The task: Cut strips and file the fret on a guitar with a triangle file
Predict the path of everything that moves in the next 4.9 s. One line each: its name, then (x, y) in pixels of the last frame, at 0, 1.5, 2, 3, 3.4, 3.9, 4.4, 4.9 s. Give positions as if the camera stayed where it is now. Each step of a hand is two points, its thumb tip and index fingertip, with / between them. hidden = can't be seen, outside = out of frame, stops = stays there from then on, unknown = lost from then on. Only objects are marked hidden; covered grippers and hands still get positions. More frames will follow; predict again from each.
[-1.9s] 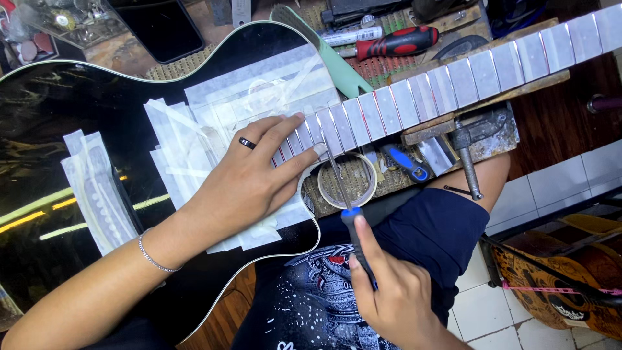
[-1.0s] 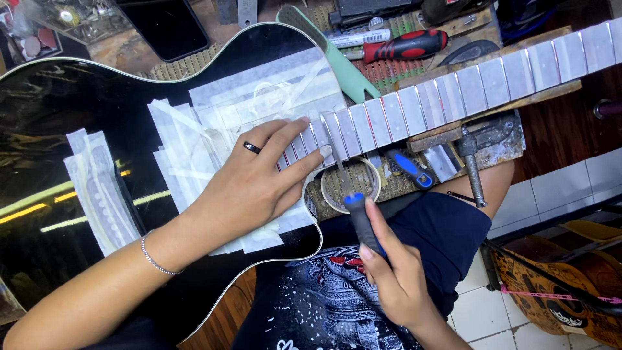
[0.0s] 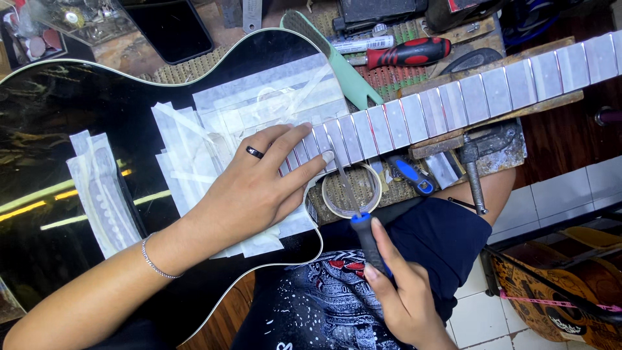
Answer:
triangle file with blue and gray handle: (360, 218) (364, 223) (358, 215) (361, 208) (372, 206) (368, 214) (359, 192) (363, 205)
left hand: (307, 178)/(320, 157) (307, 179)/(319, 161) (309, 176)/(321, 153) (309, 180)/(318, 145) (309, 180)/(318, 148) (316, 180)/(333, 149) stops
right hand: (370, 270)/(373, 223) (378, 271)/(381, 224) (378, 261)/(372, 214) (382, 252)/(373, 204) (390, 255)/(389, 205) (382, 263)/(383, 215) (371, 242)/(372, 192) (373, 257)/(375, 209)

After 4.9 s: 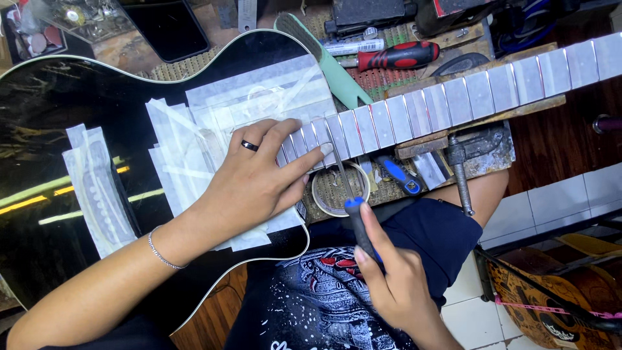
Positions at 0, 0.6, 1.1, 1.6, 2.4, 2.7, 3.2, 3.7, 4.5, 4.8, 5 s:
triangle file with blue and gray handle: (354, 203) (351, 199) (347, 187) (349, 183) (354, 199) (359, 198) (360, 205) (351, 199) (350, 213) (353, 216) (350, 205)
right hand: (361, 254)/(365, 207) (354, 250)/(362, 205) (355, 237)/(360, 189) (357, 231)/(361, 185) (372, 243)/(369, 196) (380, 244)/(376, 195) (372, 255)/(375, 205) (354, 249)/(361, 209) (351, 260)/(359, 224) (353, 262)/(361, 226) (352, 253)/(360, 214)

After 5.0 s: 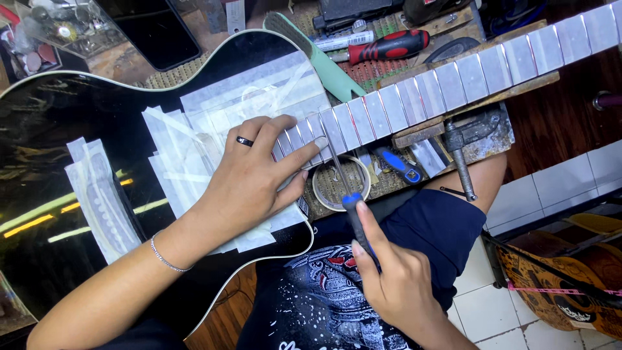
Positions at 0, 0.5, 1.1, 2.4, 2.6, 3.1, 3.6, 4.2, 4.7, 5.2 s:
triangle file with blue and gray handle: (352, 199) (348, 193) (351, 205) (365, 188) (367, 205) (352, 203) (354, 200) (354, 188) (364, 190) (360, 223)
left hand: (304, 169)/(318, 144) (305, 173)/(318, 146) (303, 173)/(315, 144) (303, 172)/(316, 142) (303, 169)/(315, 154) stops
right hand: (357, 247)/(363, 207) (354, 240)/(359, 199) (358, 253)/(364, 211) (375, 241)/(381, 195) (381, 252)/(383, 208) (358, 251)/(364, 209) (366, 248)/(368, 203) (378, 229)/(366, 186) (377, 238)/(380, 192) (364, 266)/(364, 237)

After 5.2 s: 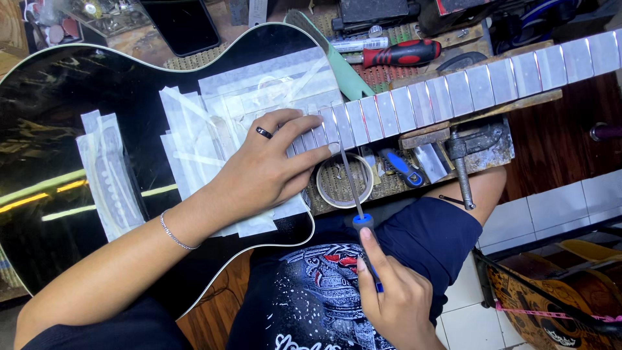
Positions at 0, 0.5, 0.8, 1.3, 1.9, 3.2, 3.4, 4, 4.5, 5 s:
triangle file with blue and gray handle: (363, 220) (363, 220) (359, 215) (354, 197) (362, 211) (367, 216) (358, 193) (383, 198) stops
left hand: (314, 164)/(328, 151) (313, 167)/(326, 150) (314, 167)/(327, 150) (314, 164)/(331, 146) (316, 163)/(327, 148) (314, 161)/(328, 143) (313, 159)/(329, 142) (316, 161)/(335, 137) (323, 163)/(319, 113) (316, 155)/(330, 134)
right hand: (363, 262)/(366, 233) (362, 265)/(368, 231) (360, 260)/(367, 225) (355, 242)/(363, 206) (374, 256)/(376, 213) (387, 258)/(382, 216) (374, 235)/(372, 194) (400, 244)/(398, 199) (404, 244)/(402, 198) (405, 250)/(399, 202)

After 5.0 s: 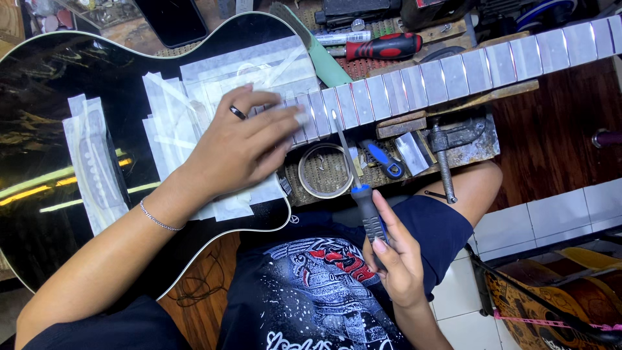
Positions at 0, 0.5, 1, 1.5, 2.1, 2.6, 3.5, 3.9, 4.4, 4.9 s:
triangle file with blue and gray handle: (361, 190) (360, 188) (362, 187) (347, 199) (350, 188) (351, 189) (343, 159) (340, 184) (340, 186) (333, 152)
left hand: (291, 143)/(304, 121) (296, 188)/(307, 161) (286, 151)/(291, 113) (291, 151)/(301, 107) (297, 144)/(313, 121) (295, 145)/(312, 121) (293, 146)/(309, 114) stops
right hand: (378, 239)/(376, 194) (369, 242)/(377, 193) (375, 239)/(379, 192) (355, 253)/(362, 207) (356, 241)/(362, 198) (358, 241)/(362, 200) (344, 214)/(353, 172) (341, 235)/(346, 197) (340, 240)/(347, 200) (333, 206)/(340, 163)

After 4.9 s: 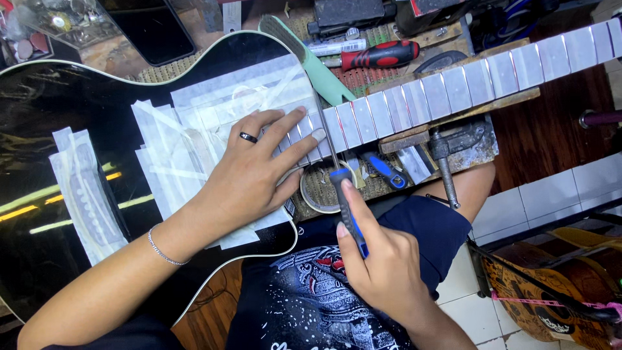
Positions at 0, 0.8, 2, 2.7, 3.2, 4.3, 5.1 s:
triangle file with blue and gray handle: (340, 175) (347, 198) (360, 177) (349, 199) (371, 198) (365, 182) (363, 171)
left hand: (300, 170)/(315, 138) (300, 167)/(317, 146) (298, 168)/(321, 143) (303, 178)/(323, 159) (307, 169)/(328, 136) (314, 160)/(333, 131) (312, 160)/(332, 130)
right hand: (344, 229)/(348, 186) (350, 248)/(356, 210) (382, 228)/(378, 183) (358, 251)/(360, 209) (391, 249)/(387, 206) (383, 232)/(379, 189) (387, 219)/(377, 176)

